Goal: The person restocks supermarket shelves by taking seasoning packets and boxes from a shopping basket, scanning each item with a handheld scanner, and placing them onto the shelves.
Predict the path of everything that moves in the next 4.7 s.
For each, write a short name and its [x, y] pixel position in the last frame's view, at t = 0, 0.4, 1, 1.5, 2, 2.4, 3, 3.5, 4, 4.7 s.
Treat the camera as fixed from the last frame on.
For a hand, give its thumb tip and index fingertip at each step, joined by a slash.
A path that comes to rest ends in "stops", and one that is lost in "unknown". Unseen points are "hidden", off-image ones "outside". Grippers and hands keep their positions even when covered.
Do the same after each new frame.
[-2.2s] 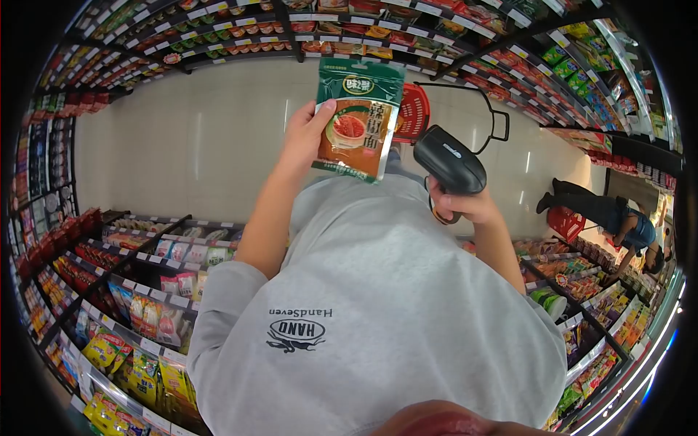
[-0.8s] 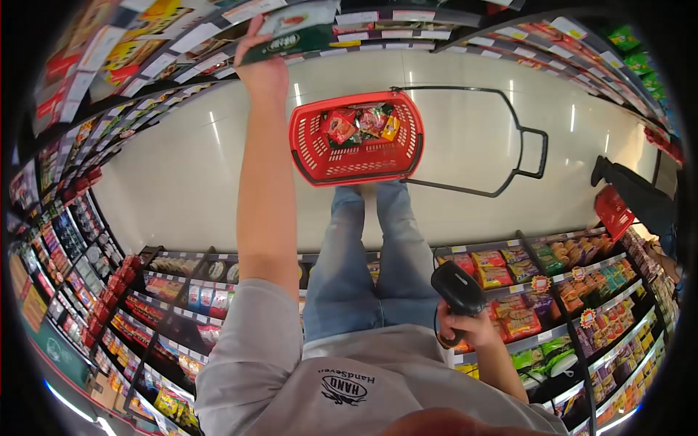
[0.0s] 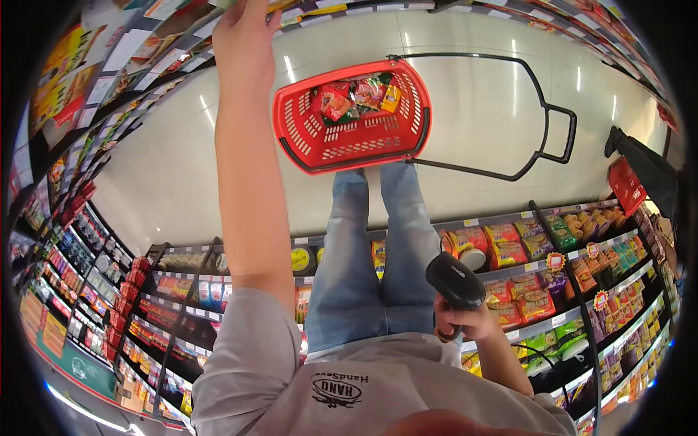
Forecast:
black handheld barcode scanner: [455, 286] [438, 230] [398, 205] [399, 209] [602, 419] hidden outside outside outside hidden
dark green and red seasoning packet with lime back label: [369, 93] [369, 93] [363, 103] [359, 110] [292, 385] outside outside outside hidden hidden
left hand: outside [350, 108]/[344, 100] [369, 96]/[362, 82] [360, 122]/[360, 112] [282, 389]/[291, 367] outside outside outside outside unknown
right hand: [447, 320]/[439, 302] [427, 252]/[422, 243] [386, 217]/[388, 213] [387, 231]/[387, 220] outside/[583, 405] unknown

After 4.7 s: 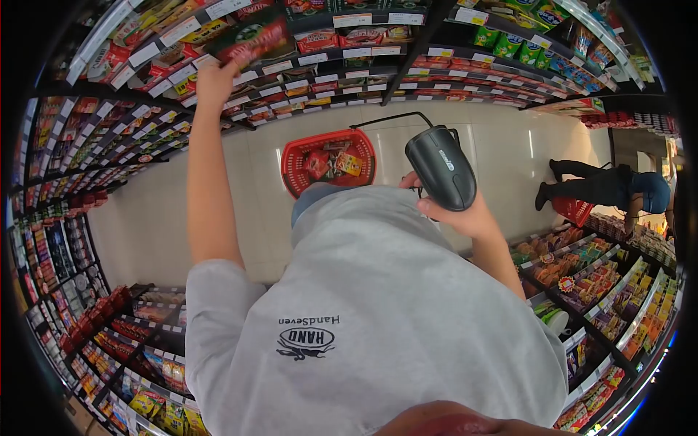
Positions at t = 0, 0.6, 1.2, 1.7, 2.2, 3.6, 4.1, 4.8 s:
black handheld barcode scanner: [441, 169] [450, 165] [445, 173] [428, 184] [404, 193] [380, 199] [370, 200] [339, 245]
dark green and red seasoning packet with lime back label: [251, 39] [240, 17] [224, 23] hidden hidden hidden hidden hidden
yellow Sichuan pepper powder packet: [348, 163] [348, 163] [348, 163] [348, 163] [348, 163] [352, 160] [341, 160] [263, 199]
left hand: [244, 59]/[237, 67] [236, 17]/[239, 15] [233, 14]/[222, 16] [272, 26]/[256, 6] [277, 52]/[269, 29] [345, 163]/[348, 155] [340, 165]/[339, 166] [277, 218]/[281, 209]
right hand: [419, 206]/[415, 169] [428, 197]/[426, 170] [425, 203]/[424, 179] [407, 213]/[405, 185] [385, 216]/[388, 206] [376, 200]/[369, 205] [366, 209]/[358, 205] [332, 271]/[329, 254]

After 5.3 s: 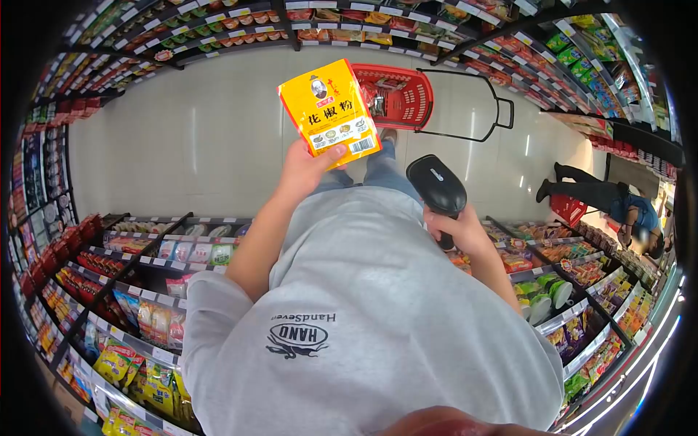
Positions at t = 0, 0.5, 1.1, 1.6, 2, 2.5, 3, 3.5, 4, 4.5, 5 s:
black handheld barcode scanner: [436, 187] [394, 222] [390, 231] [397, 233] [397, 236] [393, 236] [391, 234] [387, 236] [391, 228] [393, 225] [447, 208]
yellow Sichuan pepper powder packet: [329, 114] [302, 160] [301, 165] [310, 165] [312, 168] [313, 169] [316, 167] [313, 166] [311, 165] [304, 165] [300, 152]
left hand: [344, 145]/[343, 134] [322, 198]/[327, 180] [323, 206]/[329, 188] [331, 207]/[338, 189] [332, 210]/[338, 191] [333, 211]/[339, 193] [334, 210]/[341, 193] [331, 210]/[339, 194] [329, 207]/[336, 190] [326, 205]/[333, 187] [317, 193]/[320, 172]
right hand: [427, 219]/[426, 209] [384, 263]/[391, 244] [392, 265]/[392, 245] [395, 267]/[395, 245] [395, 268]/[395, 246] [397, 268]/[396, 229] [396, 267]/[394, 229] [391, 267]/[388, 233] [392, 263]/[389, 234] [394, 264]/[395, 249] [426, 246]/[430, 219]

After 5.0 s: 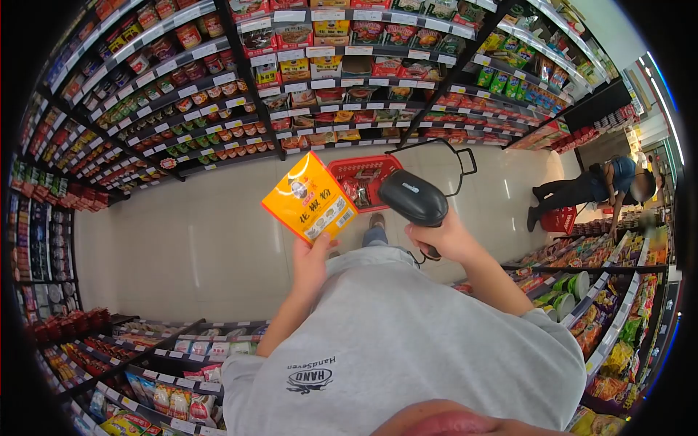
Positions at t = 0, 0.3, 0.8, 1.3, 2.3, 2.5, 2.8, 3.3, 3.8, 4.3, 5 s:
black handheld barcode scanner: [413, 201] [418, 197] [418, 198] [419, 190] [416, 189] [401, 198] [375, 226] [381, 208] [441, 144] [443, 110] [430, 85]
yellow Sichuan pepper powder packet: [309, 201] [307, 182] [295, 167] [288, 155] [301, 166] [319, 174] [312, 162] [321, 166] [335, 152] [333, 109] [332, 41]
left hand: [325, 232]/[325, 218] [314, 219]/[308, 197] [306, 203]/[302, 183] [302, 195]/[296, 173] [307, 206]/[300, 183] [317, 208]/[309, 180] [326, 192]/[305, 164] [329, 197]/[327, 186] [333, 164]/[328, 165] [329, 112]/[329, 107] [321, 38]/[326, 33]
right hand: [410, 232]/[406, 214] [410, 229]/[408, 213] [410, 228]/[411, 226] [411, 224]/[408, 213] [398, 220]/[397, 196] [388, 238]/[376, 193] [373, 267]/[351, 213] [384, 247]/[371, 204] [432, 167]/[420, 142] [438, 126]/[426, 110] [419, 95]/[415, 85]

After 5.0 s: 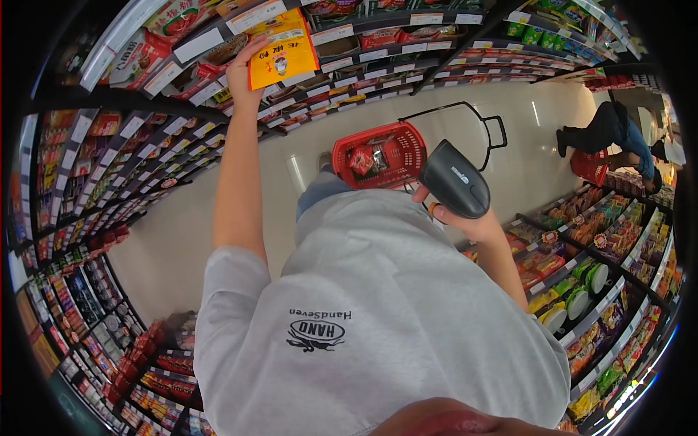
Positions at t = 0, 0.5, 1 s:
black handheld barcode scanner: [455, 180] [416, 148] [400, 140]
yellow Sichuan pepper powder packet: [281, 50] [262, 34] [273, 31]
left hand: [262, 53]/[266, 42] [265, 38]/[262, 39] [270, 34]/[265, 28]
right hand: [434, 213]/[429, 176] [395, 181]/[392, 142] [380, 175]/[377, 135]

